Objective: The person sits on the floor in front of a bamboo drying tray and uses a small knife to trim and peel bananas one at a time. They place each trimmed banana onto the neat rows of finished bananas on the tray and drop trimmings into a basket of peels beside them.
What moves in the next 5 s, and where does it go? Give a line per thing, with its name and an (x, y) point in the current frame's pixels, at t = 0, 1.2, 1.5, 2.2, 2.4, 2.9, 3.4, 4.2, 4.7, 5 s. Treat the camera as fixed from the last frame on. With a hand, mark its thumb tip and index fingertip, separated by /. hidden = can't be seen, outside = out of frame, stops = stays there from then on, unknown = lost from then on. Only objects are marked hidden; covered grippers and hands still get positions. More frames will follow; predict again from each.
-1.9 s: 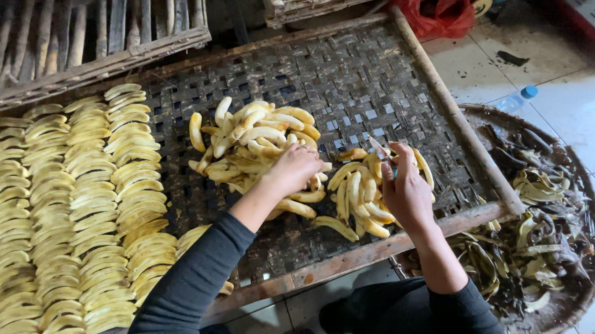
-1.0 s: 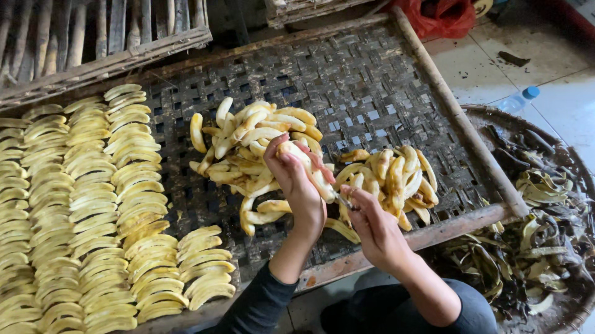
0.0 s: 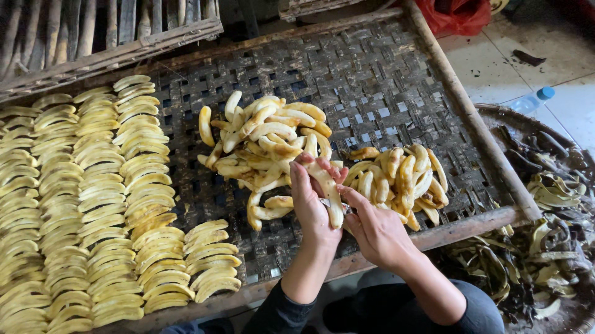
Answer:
small knife with teal handle: (345, 208) (350, 189) (354, 182) (340, 210) (336, 224) (333, 230) (328, 210) (399, 166) (441, 140) (425, 141)
peeled banana: (328, 191) (319, 263) (334, 247) (329, 249) stops
peeled banana: (281, 201) (281, 201) (281, 201) (285, 192) (290, 189) (299, 192) (324, 194) (356, 205) (380, 117) (373, 118)
left hand: (293, 165)/(310, 162) (339, 225)/(351, 219) (339, 240)/(344, 228) (283, 174)/(269, 147) (253, 165)/(260, 144) (251, 176)/(260, 154) (297, 163)/(305, 153) (343, 170)/(356, 164) (378, 92)/(358, 74) (327, 142)/(315, 125)
right hand: (349, 218)/(346, 189) (361, 201)/(360, 178) (362, 195)/(366, 173) (352, 221)/(346, 196) (348, 234)/(335, 207) (347, 239)/(337, 209) (345, 222)/(342, 194) (367, 190)/(365, 167) (442, 150)/(466, 129) (426, 151)/(448, 130)

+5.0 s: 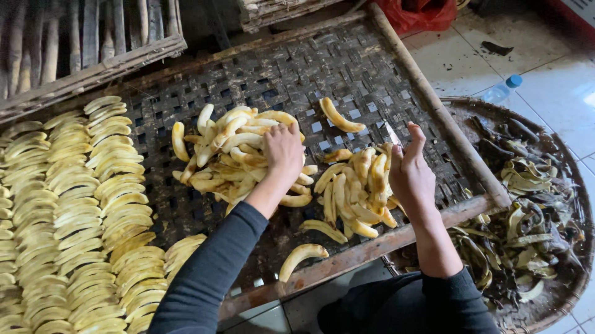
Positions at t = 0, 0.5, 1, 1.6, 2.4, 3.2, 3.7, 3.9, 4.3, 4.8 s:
small knife with teal handle: (394, 138) (370, 141) (317, 195) (306, 200) hidden hidden hidden hidden hidden (331, 153)
small peeled banana: hidden hidden (281, 162) (287, 172) (312, 190) (333, 179) (341, 126) (342, 125) (337, 119) (337, 119)
left hand: (303, 147)/(290, 130) (292, 166)/(308, 146) (269, 143)/(284, 135) (267, 155)/(279, 143) (299, 169)/(308, 162) (322, 167)/(334, 156) (330, 116)/(339, 109) (333, 107)/(333, 99) (279, 119)/(273, 105) (202, 113)/(188, 89)
right hand: (396, 147)/(414, 126) (372, 152)/(386, 128) (324, 204)/(319, 179) (316, 208)/(307, 182) (321, 187)/(317, 164) (282, 327)/(263, 303) (294, 329)/(281, 304) (307, 330)/(295, 305) (311, 298)/(307, 270) (342, 170)/(351, 141)

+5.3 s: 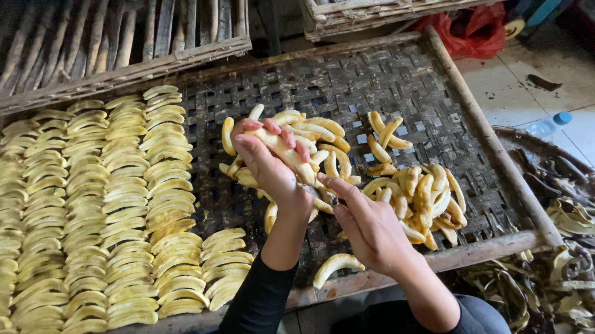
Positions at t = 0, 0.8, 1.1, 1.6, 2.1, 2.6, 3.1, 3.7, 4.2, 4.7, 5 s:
small knife with teal handle: (321, 192) (327, 207) (359, 190) (403, 167) (438, 149) (413, 145) (331, 188) (310, 217) hidden hidden hidden
peeled banana: (284, 152) (296, 169) (314, 182) (345, 196) (393, 142) (384, 146) stops
peeled banana: hidden hidden hidden hidden hidden (312, 162) (287, 178) (288, 185) (309, 198) (328, 207) (378, 166)
left hand: (236, 140)/(255, 126) (252, 145)/(271, 137) (284, 150)/(297, 147) (333, 165)/(344, 168) (392, 114)/(399, 117) (312, 183)/(315, 162) (256, 171)/(260, 157) (247, 175)/(261, 161) (279, 173)/(289, 170) (313, 179)/(321, 178) (363, 143)/(378, 137)
right hand: (338, 209)/(328, 177) (336, 209)/(325, 178) (337, 201)/(331, 171) (361, 194)/(357, 167) (438, 160)/(457, 140) (415, 158)/(433, 136) (339, 200)/(331, 177) (326, 229)/(315, 199) (329, 219)/(322, 190) (339, 203)/(334, 179) (393, 166)/(403, 149)

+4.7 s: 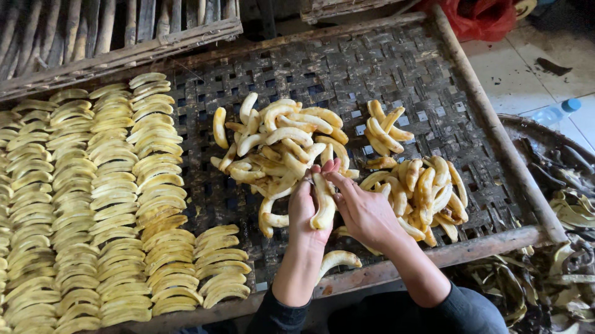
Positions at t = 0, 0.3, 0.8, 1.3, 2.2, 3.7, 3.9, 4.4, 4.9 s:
small knife with teal handle: hidden hidden (431, 132) (364, 166) hidden (417, 143) (407, 149) (340, 211) (250, 296)
peeled banana: (324, 201) (377, 157) (374, 152) stops
peeled banana: hidden hidden (307, 171) (297, 174) (316, 204) (359, 154) stops
peeled banana: (288, 135) (288, 135) (288, 135) (288, 135) (288, 135) (298, 135) (295, 136) (263, 173) (227, 247)
left hand: (310, 171)/(318, 170) (362, 132)/(378, 126) (323, 187)/(324, 155) (286, 166)/(273, 141) (285, 170)/(297, 169) (307, 136)/(300, 109) (299, 144)/(295, 124) (242, 175)/(231, 144) (176, 232)/(198, 221)
right hand: (337, 198)/(331, 173) (393, 158)/(404, 139) (433, 146)/(454, 124) (377, 187)/(381, 157) (340, 226)/(335, 198) (418, 154)/(437, 130) (407, 152)/(423, 127) (333, 209)/(329, 185) (260, 309)/(254, 276)

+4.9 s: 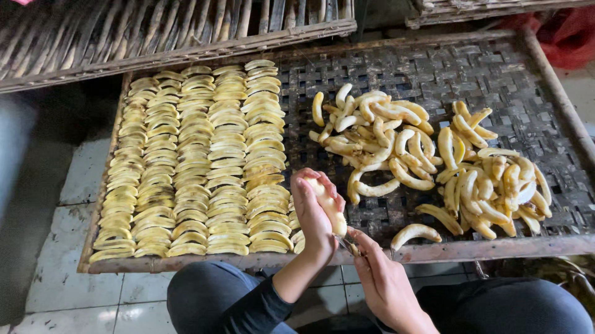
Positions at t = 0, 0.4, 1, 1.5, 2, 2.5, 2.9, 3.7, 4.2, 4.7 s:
small knife with teal handle: (350, 246) (335, 242) (321, 239) hidden hidden (323, 150) (289, 179) (328, 166) (316, 187) (328, 154)
peeled banana: (327, 206) (314, 205) (295, 199) (297, 202) (313, 205) (290, 182) (270, 188) (258, 174) (274, 177) (295, 169)
left hand: (299, 180)/(315, 176) (290, 177)/(306, 175) (275, 174)/(291, 173) (287, 169)/(301, 173) (315, 180)/(318, 179) (293, 159)/(315, 156) (289, 160)/(304, 159) (253, 158)/(261, 151) (272, 161)/(277, 158) (277, 161)/(275, 157)
right hand: (358, 258)/(354, 230) (348, 257)/(341, 227) (333, 249)/(329, 218) (331, 224)/(326, 195) (331, 205)/(326, 182) (320, 169)/(319, 138) (302, 190)/(292, 170) (318, 175)/(325, 169) (299, 183)/(303, 189) (321, 164)/(323, 162)

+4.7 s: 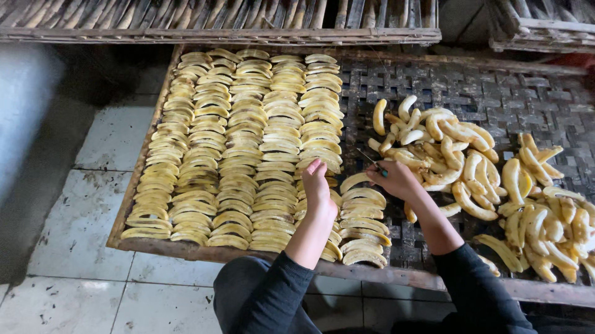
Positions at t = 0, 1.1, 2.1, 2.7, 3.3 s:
small knife with teal handle: (376, 165) (423, 208) (395, 217) (367, 237) hidden
peeled banana: (358, 179) (371, 184) stops
peeled banana: (449, 210) hidden (384, 210) (347, 200) (362, 215)
left hand: (323, 164)/(319, 159) (371, 195)/(372, 194) (354, 177)/(365, 178) (316, 169)/(330, 177) (344, 178)/(352, 185)
right hand: (367, 174)/(368, 172) (416, 217)/(425, 203) (401, 226)/(390, 213) (371, 249)/(370, 220) (375, 228)/(373, 201)

